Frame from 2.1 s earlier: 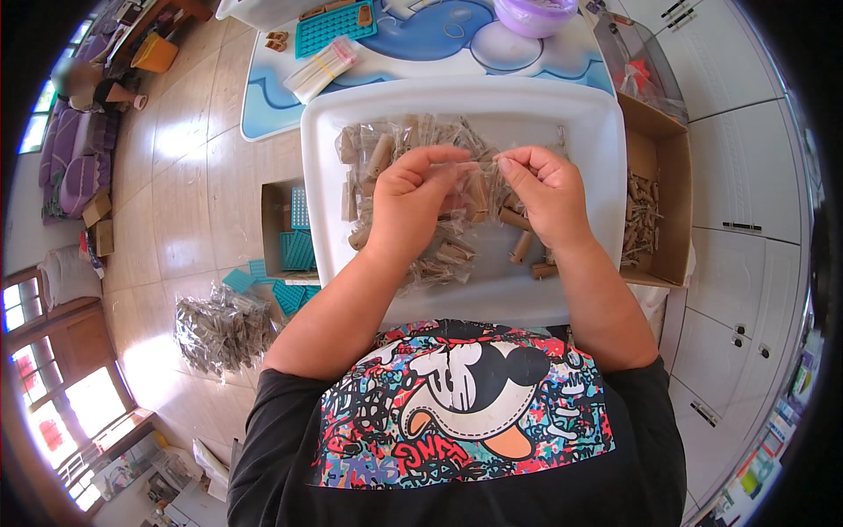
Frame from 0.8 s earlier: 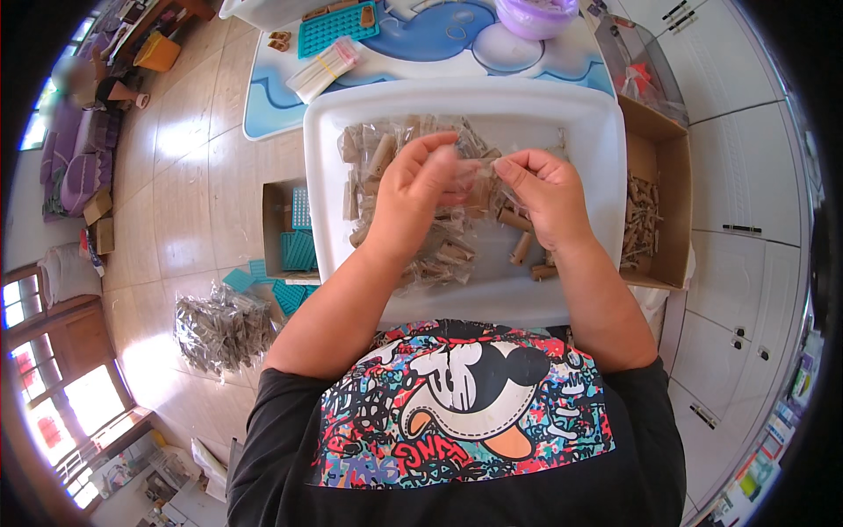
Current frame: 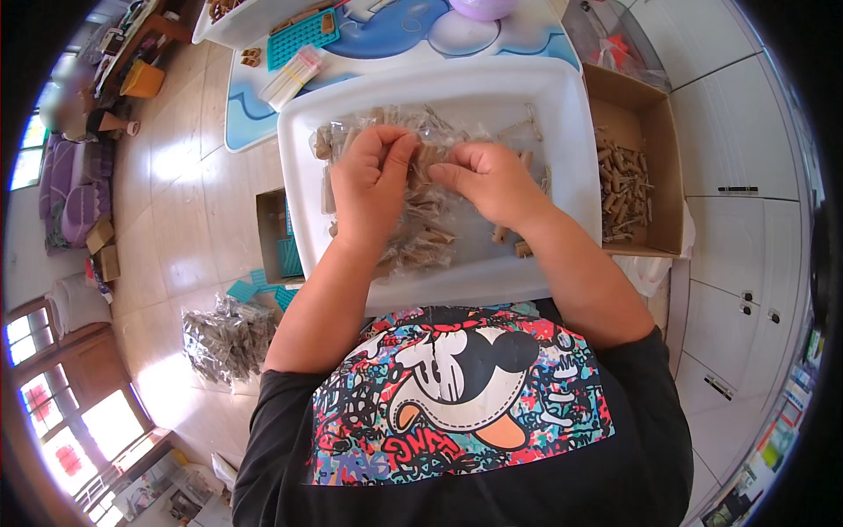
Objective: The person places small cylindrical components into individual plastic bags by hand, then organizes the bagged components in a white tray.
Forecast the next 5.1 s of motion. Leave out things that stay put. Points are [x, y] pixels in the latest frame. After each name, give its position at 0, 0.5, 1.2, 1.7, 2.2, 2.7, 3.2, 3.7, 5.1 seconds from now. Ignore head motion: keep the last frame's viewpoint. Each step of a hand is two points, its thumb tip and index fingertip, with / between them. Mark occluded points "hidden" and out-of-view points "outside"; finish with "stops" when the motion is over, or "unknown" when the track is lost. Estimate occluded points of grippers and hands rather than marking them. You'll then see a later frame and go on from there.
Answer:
brown cardboard tube: [494, 183] [494, 183] [494, 183] hidden hidden hidden hidden [433, 131] [471, 103]
small bundle of twine: hidden [536, 200] [536, 200] [536, 200] [508, 173] [470, 142] [447, 130] [462, 128] [472, 122]
left hand: [403, 137]/[402, 135] [423, 160]/[426, 142] [456, 187]/[465, 174] [486, 219]/[506, 209] [530, 209]/[525, 199] [457, 144]/[462, 146] [438, 132]/[436, 128] [434, 134]/[435, 130] [272, 111]/[272, 110]
right hand: [435, 163]/[440, 172] [727, 166]/[713, 166] [731, 334]/[736, 339] [738, 223]/[757, 209] [540, 57]/[531, 45] [480, 109]/[475, 109] [463, 115]/[460, 120] [488, 108]/[479, 113] [482, 118]/[481, 97]

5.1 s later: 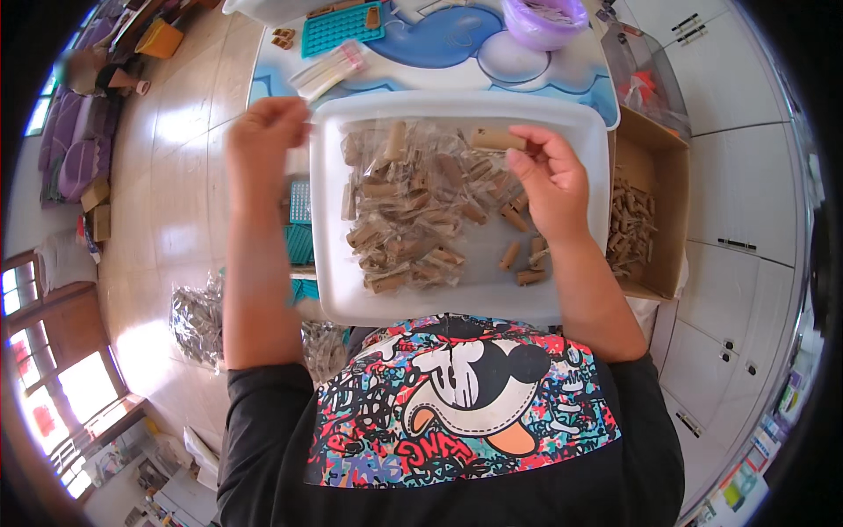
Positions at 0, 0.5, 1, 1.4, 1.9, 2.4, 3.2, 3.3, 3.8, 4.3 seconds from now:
brown cardboard tube: [497, 140] [489, 151] [476, 175] [458, 186] [452, 204] [464, 199] [460, 188] [463, 189] [476, 164] [470, 191]
small bundle of twine: [495, 158] [495, 177] [493, 191] [473, 201] [465, 209] [475, 203] [474, 198] [476, 198] [489, 175] [486, 194]
small clear plastic bag: hidden [443, 162] [448, 196] [454, 198] [453, 203] [462, 198] [461, 187] [464, 188] [475, 163] [472, 188]
left hand: [298, 110]/[298, 109] [436, 173]/[431, 165] [456, 188]/[459, 186] [456, 181]/[466, 177] [453, 169]/[467, 168] [460, 173]/[470, 164] [446, 163]/[458, 156] [447, 164]/[458, 158] [429, 155]/[431, 133] [450, 160]/[460, 154]
right hand: [504, 156]/[506, 135] [509, 166]/[512, 141] [496, 178]/[485, 152] [484, 180]/[474, 158] [469, 190]/[465, 176] [478, 169]/[479, 156] [517, 144]/[504, 140] [493, 158]/[485, 154] [503, 150]/[499, 150] [501, 158]/[493, 159]

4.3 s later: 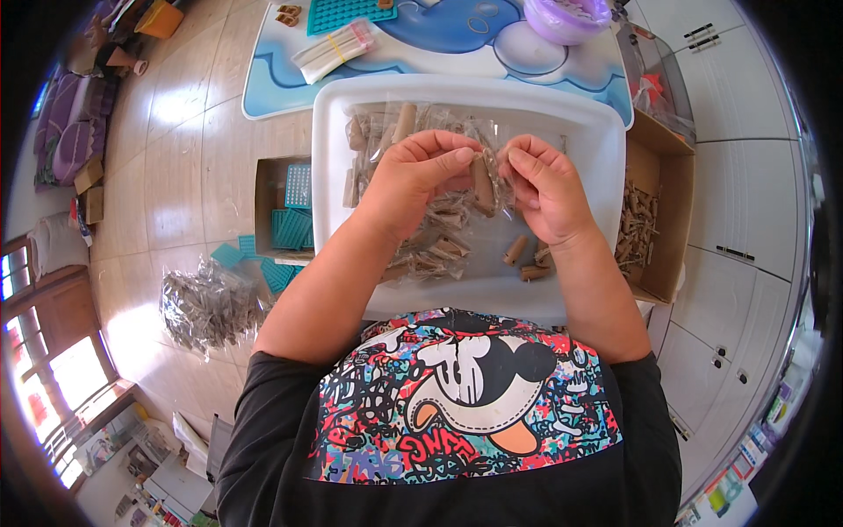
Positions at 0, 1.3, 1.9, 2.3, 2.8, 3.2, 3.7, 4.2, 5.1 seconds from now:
brown cardboard tube: [482, 184] [474, 182] [479, 183] [476, 185] [510, 139] [510, 139] [510, 139] [510, 139] hidden
brown cardboard tube: hidden hidden hidden hidden [538, 192] [538, 192] [521, 186] [479, 177] [473, 172]
small clear plastic bag: [487, 182] [476, 183] [482, 180] [479, 183] [516, 140] [516, 140] [516, 140] [516, 140] hidden
thin clear plastic strip: hidden hidden hidden hidden hidden [573, 153] [561, 152] [535, 130] [525, 139]
left hand: [462, 150]/[472, 144] [464, 148]/[465, 147] [462, 153]/[461, 142] [454, 156]/[462, 153] [460, 152]/[457, 137] [520, 197]/[520, 186] [517, 198]/[509, 175] [476, 190]/[469, 169] [469, 180]/[463, 163]
right hand: [517, 152]/[508, 152] [491, 168]/[489, 163] [506, 149]/[502, 146] [509, 152]/[501, 152] [550, 121]/[544, 120] [612, 111]/[603, 110] [596, 115]/[582, 110] [535, 135]/[523, 134] [536, 146]/[531, 143]

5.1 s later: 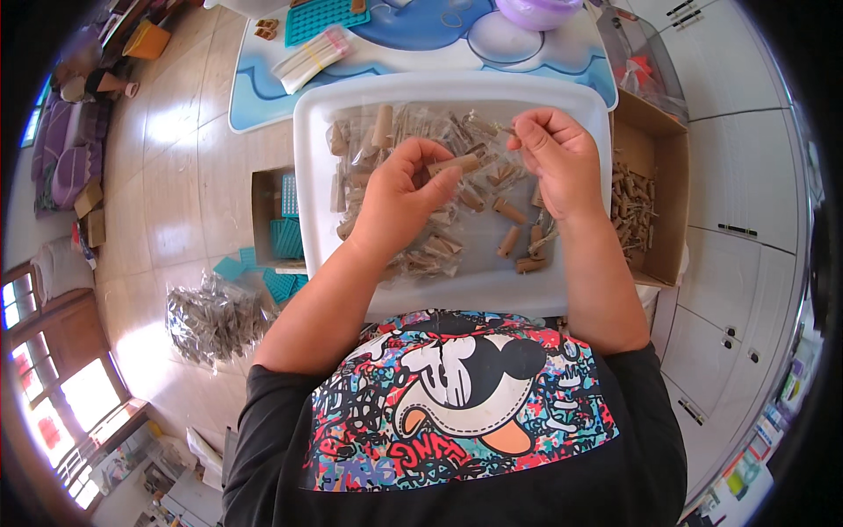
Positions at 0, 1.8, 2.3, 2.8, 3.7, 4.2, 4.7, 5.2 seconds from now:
brown cardboard tube: [454, 166] [471, 143] [473, 136] [501, 125] [466, 157] [457, 162] [462, 165] [458, 170]
small bundle of twine: [476, 154] [469, 162] [472, 155] [480, 157] [495, 160] [485, 165] [487, 160] [482, 171]
small clear plastic bag: hidden hidden [270, 90] [448, 157] [449, 170] [451, 175] [456, 179] [458, 184]
left hand: [451, 175]/[444, 158] [294, 69]/[273, 72] [259, 93]/[259, 90] [413, 157]/[409, 158] [454, 176]/[448, 159] [452, 172]/[452, 163] [458, 173]/[461, 167] [450, 174]/[461, 174]
right hand: [514, 134]/[509, 132] [492, 140]/[488, 129] [496, 138]/[493, 124] [530, 141]/[530, 120] [486, 162]/[481, 146] [493, 153]/[490, 126] [486, 152]/[495, 143] [489, 149]/[505, 148]

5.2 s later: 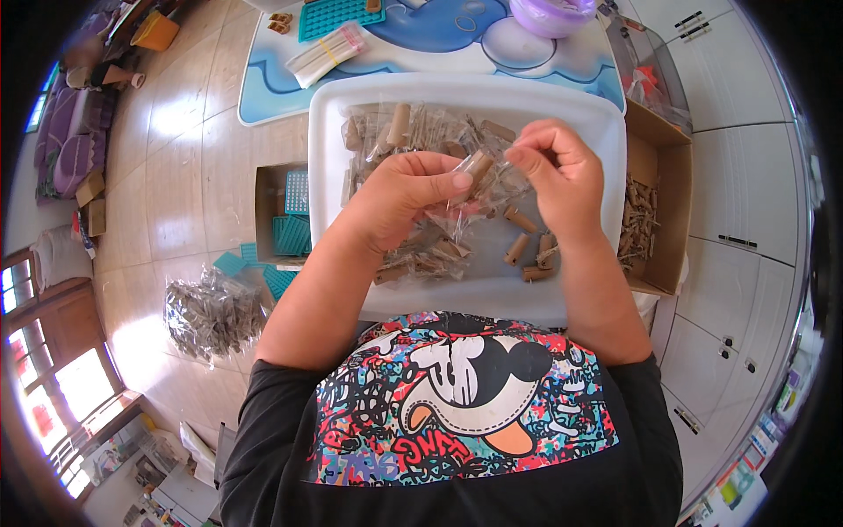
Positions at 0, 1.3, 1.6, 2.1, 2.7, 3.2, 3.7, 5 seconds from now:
small bundle of twine: [497, 175] [479, 161] [474, 170] hidden hidden hidden [487, 192] [490, 192]
left hand: [466, 176]/[475, 177] [463, 163]/[462, 147] [459, 152]/[458, 145] [462, 160]/[462, 142] [470, 167]/[470, 151] [456, 153]/[462, 140] [460, 157]/[468, 154] [452, 154]/[459, 150]
right hand: [505, 154]/[519, 154] [496, 149]/[494, 144] [485, 151]/[489, 144] [480, 168]/[477, 147] [479, 177]/[481, 164] [477, 169]/[478, 151] [489, 157]/[491, 148] [497, 152]/[495, 154]

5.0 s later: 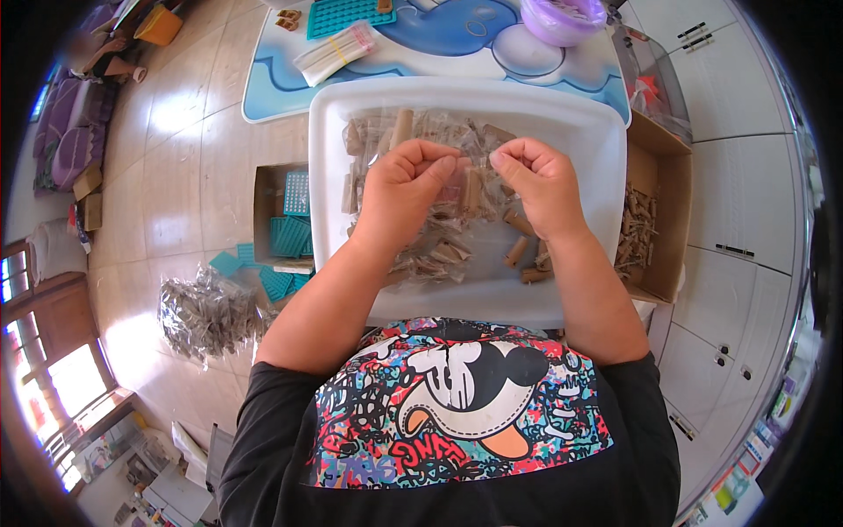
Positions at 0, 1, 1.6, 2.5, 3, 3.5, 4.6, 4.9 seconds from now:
brown cardboard tube: [472, 191] [409, 176] [385, 166] hidden hidden hidden hidden hidden
brown cardboard tube: [535, 274] [535, 274] hidden hidden hidden hidden [483, 166] [489, 164]
small bundle of twine: hidden [554, 249] [537, 217] [503, 162] [494, 153] stops
small clear plastic bag: [474, 190] [415, 174] [388, 167] hidden hidden hidden hidden hidden
left hand: [450, 160]/[457, 156] [386, 152]/[387, 114] [534, 256]/[531, 243] [474, 154]/[477, 157] [478, 157]/[475, 146] [481, 160]/[471, 140] [475, 165]/[476, 142] [467, 166]/[475, 147]
right hand: [495, 158]/[493, 160] [552, 116]/[542, 119] [613, 99]/[596, 98] [507, 144]/[507, 157] [509, 148]/[504, 143] [507, 151]/[503, 151] [500, 162]/[498, 142] [505, 166]/[509, 154]

